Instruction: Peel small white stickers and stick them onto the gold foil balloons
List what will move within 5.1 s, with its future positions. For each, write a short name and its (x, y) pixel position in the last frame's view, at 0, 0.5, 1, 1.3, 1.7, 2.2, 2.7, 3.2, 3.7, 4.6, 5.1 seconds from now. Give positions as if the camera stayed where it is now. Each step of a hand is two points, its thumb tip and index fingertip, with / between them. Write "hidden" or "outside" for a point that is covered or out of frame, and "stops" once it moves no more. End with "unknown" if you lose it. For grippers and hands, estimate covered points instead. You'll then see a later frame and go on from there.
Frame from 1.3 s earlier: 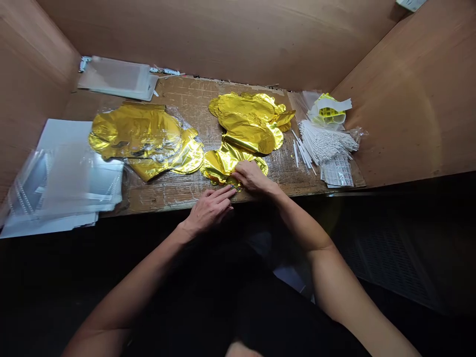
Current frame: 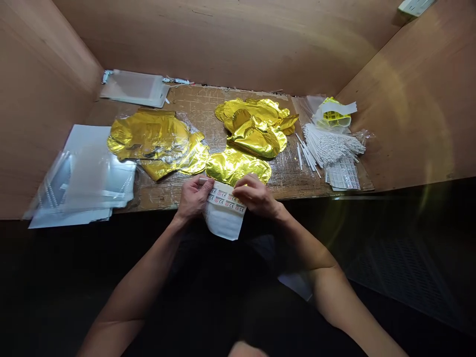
white sticker sheet: (225, 211) hidden hidden hidden hidden (222, 201) (218, 207) (215, 208) (216, 211) (226, 215) (231, 217)
gold foil balloon: (238, 167) (238, 167) (238, 167) (238, 167) (233, 163) (250, 137) (250, 137) (250, 137) (250, 137) hidden hidden
gold foil balloon: hidden hidden hidden hidden hidden (236, 167) (236, 167) (236, 167) (236, 167) (240, 152) (247, 141)
left hand: (216, 180)/(212, 186) (233, 205)/(233, 207) (233, 206)/(233, 206) (233, 206)/(233, 208) (232, 207)/(230, 209) (210, 176)/(210, 179) (209, 175)/(204, 182) (202, 177)/(198, 183) (210, 185)/(208, 189) (231, 207)/(228, 209) (230, 204)/(227, 207)
right hand: (238, 190)/(236, 191) (241, 172)/(242, 173) (234, 180)/(236, 179) (235, 178)/(241, 176) (236, 168)/(242, 174) (252, 160)/(251, 162) (236, 190)/(232, 189) (235, 186)/(232, 182) (238, 178)/(238, 181) (240, 166)/(246, 170) unknown

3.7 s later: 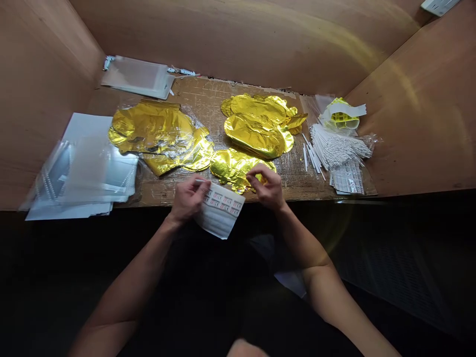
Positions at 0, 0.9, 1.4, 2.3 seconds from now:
white sticker sheet: (219, 210) (228, 214) (233, 216) (231, 206)
gold foil balloon: (240, 168) (246, 151) (254, 139) (273, 111)
left hand: (214, 183)/(212, 187) (234, 206)/(230, 207) (233, 203)/(229, 206) (225, 181)/(217, 183)
right hand: (244, 178)/(244, 181) (244, 164)/(250, 169) unknown

